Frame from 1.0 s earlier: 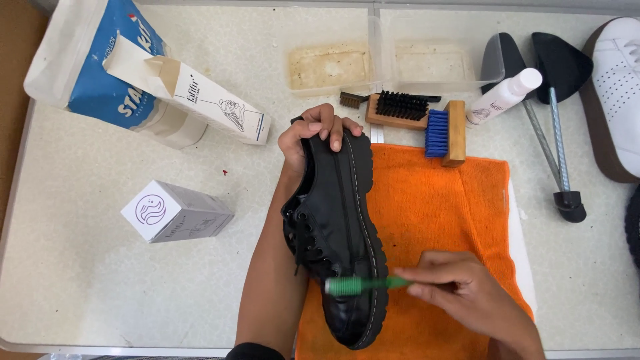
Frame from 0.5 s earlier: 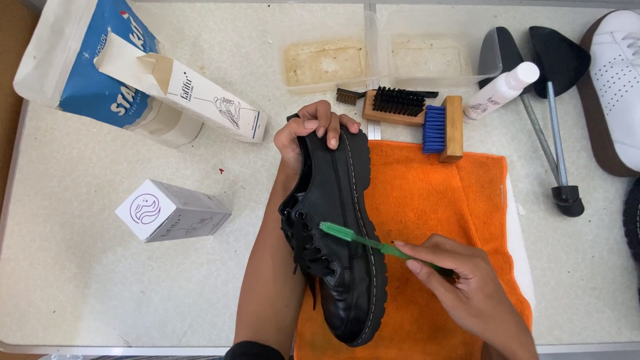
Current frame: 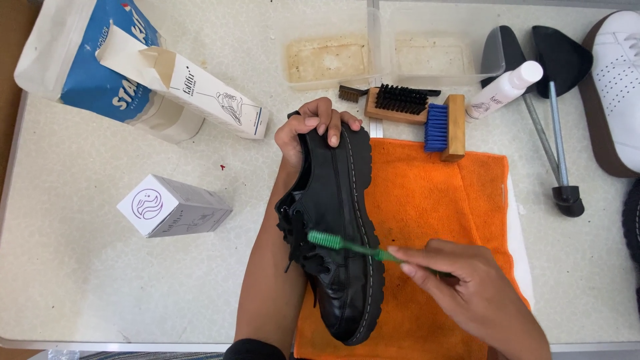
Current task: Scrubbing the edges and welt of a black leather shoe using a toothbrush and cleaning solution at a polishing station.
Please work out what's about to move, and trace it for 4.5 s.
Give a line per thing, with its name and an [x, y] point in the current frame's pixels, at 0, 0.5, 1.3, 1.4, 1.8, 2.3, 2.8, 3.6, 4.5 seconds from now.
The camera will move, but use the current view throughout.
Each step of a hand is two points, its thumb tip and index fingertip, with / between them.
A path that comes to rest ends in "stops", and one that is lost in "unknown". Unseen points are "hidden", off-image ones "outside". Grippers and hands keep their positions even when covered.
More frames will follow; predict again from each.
black leather shoe: [333, 232] [340, 231] [332, 233] [336, 232] [351, 230] [369, 229] [382, 254] [350, 234] [360, 222]
green toothbrush: [375, 253] [417, 217] outside outside [423, 204] [481, 212] [504, 233] [410, 144] [395, 133]
left hand: [317, 123]/[320, 133] [323, 122]/[326, 134] [313, 127]/[326, 128] [317, 126]/[332, 129] [336, 129]/[347, 136] [385, 117]/[376, 110] [440, 179]/[395, 171] [330, 203]/[351, 180] [343, 178]/[340, 164]
right hand: [408, 272]/[389, 250] [441, 251]/[430, 230] [631, 258]/[627, 236] outside [452, 224]/[449, 214] [512, 228]/[514, 224] [546, 235]/[538, 231] [435, 116]/[428, 118] [393, 103]/[394, 89]

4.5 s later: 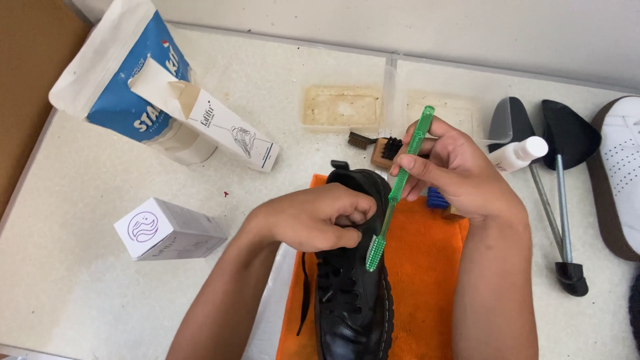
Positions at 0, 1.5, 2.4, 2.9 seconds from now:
black leather shoe: [354, 272] [398, 235] [415, 272] [394, 258]
green toothbrush: [398, 188] [491, 151] [479, 179] [421, 182]
left hand: [342, 225]/[341, 211] [376, 198]/[382, 189] [436, 237]/[394, 220] [408, 219]/[368, 198]
right hand: [399, 161]/[401, 146] [513, 109]/[526, 94] [486, 150]/[500, 124] [417, 156]/[432, 123]

